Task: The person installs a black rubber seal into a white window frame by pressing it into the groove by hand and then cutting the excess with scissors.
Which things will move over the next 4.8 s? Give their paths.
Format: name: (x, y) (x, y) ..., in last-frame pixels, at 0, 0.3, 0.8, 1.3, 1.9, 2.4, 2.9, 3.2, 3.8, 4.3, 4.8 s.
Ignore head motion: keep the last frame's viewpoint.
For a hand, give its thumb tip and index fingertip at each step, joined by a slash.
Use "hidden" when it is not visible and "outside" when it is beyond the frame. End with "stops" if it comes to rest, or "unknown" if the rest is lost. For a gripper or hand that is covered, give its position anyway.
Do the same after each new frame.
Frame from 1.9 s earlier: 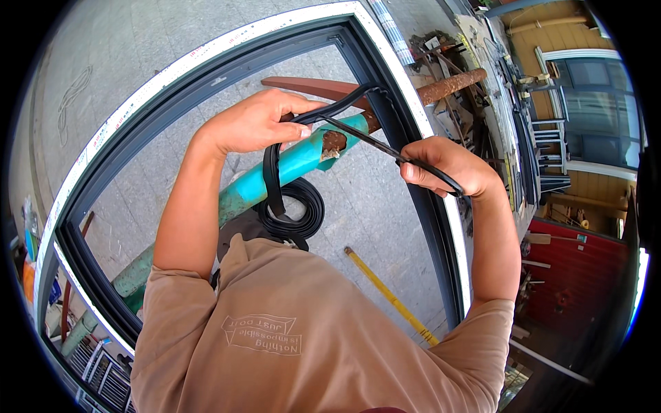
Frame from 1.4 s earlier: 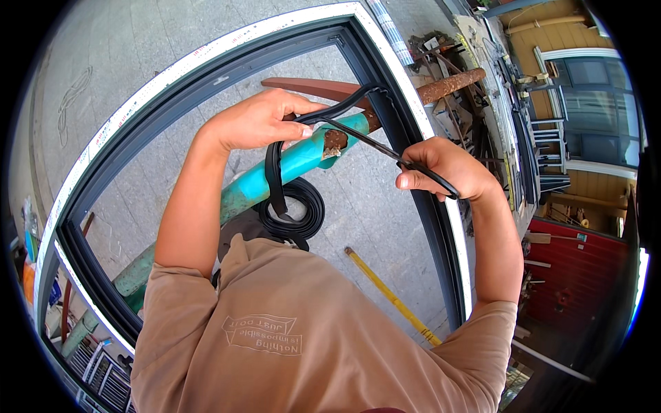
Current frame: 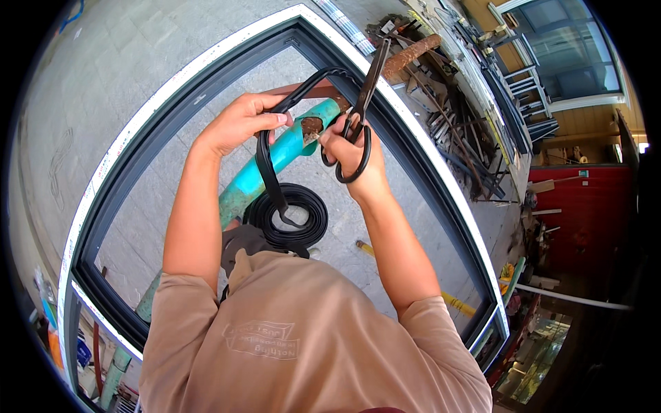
black-handled scissors: (360, 108) (364, 163) (430, 149) (467, 209) (493, 311) stops
black rubber seal strip: (264, 165) (264, 162) (266, 167) (251, 178) (239, 167) (244, 176) (269, 151) (278, 129) (291, 123) (294, 120) (298, 121)
left hand: (286, 120)/(300, 104) (285, 121)/(300, 108) (289, 122)/(285, 112) (254, 120)/(244, 107) (250, 101)/(243, 105) (249, 109)/(240, 101) (270, 60)/(270, 70) (282, 43)/(283, 54) (287, 37)/(292, 46) (289, 37)/(296, 45) (289, 35)/(298, 48)
right hand: (323, 139)/(337, 135) (334, 185)/(351, 182) (412, 169)/(437, 161) (455, 229)/(472, 219) (485, 319)/(493, 316) (489, 319)/(495, 315) (471, 183)/(477, 173) (359, 88)/(368, 59) (306, 52)/(330, 33) (299, 45)/(329, 36) (300, 46)/(329, 36)

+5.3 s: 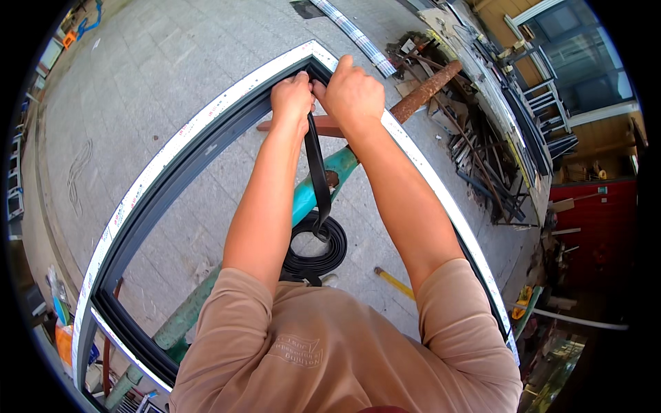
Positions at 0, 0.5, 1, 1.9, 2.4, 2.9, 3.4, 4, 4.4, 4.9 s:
right hand: (313, 86)/(346, 75) (317, 86)/(348, 74) (317, 81)/(338, 69) (329, 101)/(355, 86) (334, 107)/(360, 91) (338, 109)/(366, 98) (349, 117)/(374, 104) (362, 133)/(384, 112) (354, 123)/(378, 110) (341, 111)/(365, 99)

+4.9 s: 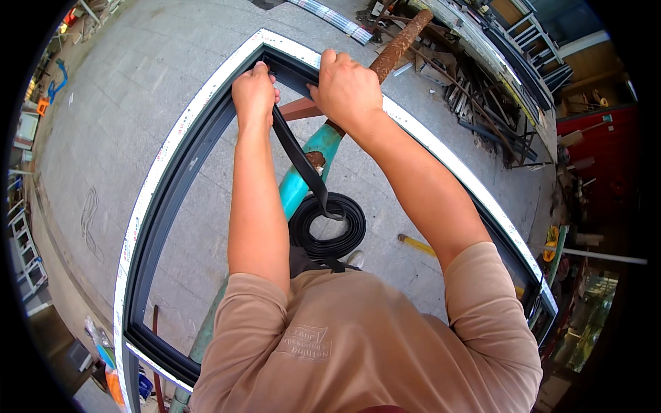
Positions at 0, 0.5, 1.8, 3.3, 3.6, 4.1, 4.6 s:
left hand: (262, 62)/(273, 69) (260, 61)/(273, 69) (244, 89)/(247, 91) (248, 86)/(255, 95) (247, 85)/(258, 92) stops
right hand: (312, 89)/(333, 70) (302, 84)/(325, 63) (282, 75)/(302, 53) (266, 68)/(286, 45) (262, 70)/(286, 44) (261, 71)/(287, 45) (280, 69)/(292, 45)

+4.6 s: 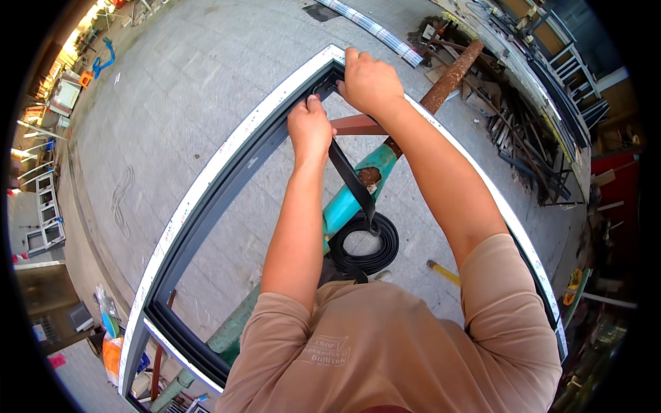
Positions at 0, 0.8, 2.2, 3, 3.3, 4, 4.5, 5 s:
black rubber seal strip: (349, 176) (350, 176) (306, 130) (345, 201) (347, 204) (349, 204) (350, 203) (350, 194)
left hand: (312, 96)/(322, 100) (313, 96)/(322, 100) (288, 97)/(272, 80) (304, 88)/(288, 68) (315, 79)/(292, 66) (320, 78)/(294, 65) (316, 82)/(294, 64) (292, 102)/(282, 59)
right hand: (344, 86)/(356, 64) (336, 82)/(358, 64) (311, 145)/(316, 144) (299, 144)/(301, 146) (300, 147)/(298, 143) (303, 148)/(300, 148) (304, 152)/(302, 147) (297, 153)/(305, 147)

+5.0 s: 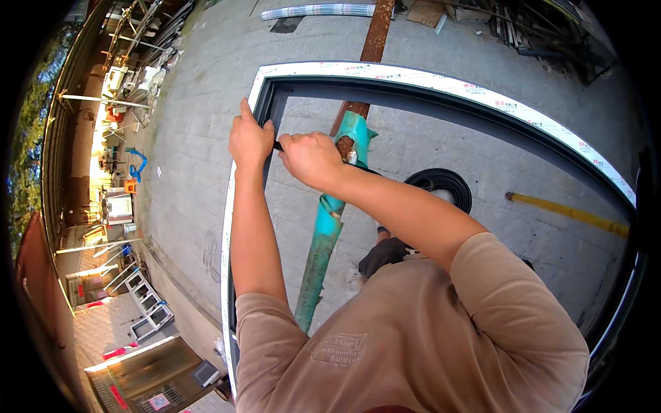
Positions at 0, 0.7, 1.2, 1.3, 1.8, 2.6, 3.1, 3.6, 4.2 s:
black rubber seal strip: (356, 167) (338, 164) (330, 163) (328, 164) (278, 212) (278, 211) (275, 212) (273, 212) (270, 213)
left hand: (269, 124)/(241, 99) (268, 122)/(243, 99) (268, 123)/(244, 99) (268, 123)/(244, 100) (269, 121)/(241, 99) (268, 118)/(243, 104) (265, 131)/(241, 110) (260, 145)/(236, 118) (253, 165)/(231, 132)
right hand: (287, 160)/(291, 152) (382, 83)/(390, 63) (366, 189)/(369, 160) (366, 198)/(367, 178) (310, 225)/(292, 209) (302, 221)/(294, 215) (303, 220)/(291, 212) (303, 220)/(297, 215) (302, 219)/(291, 213)

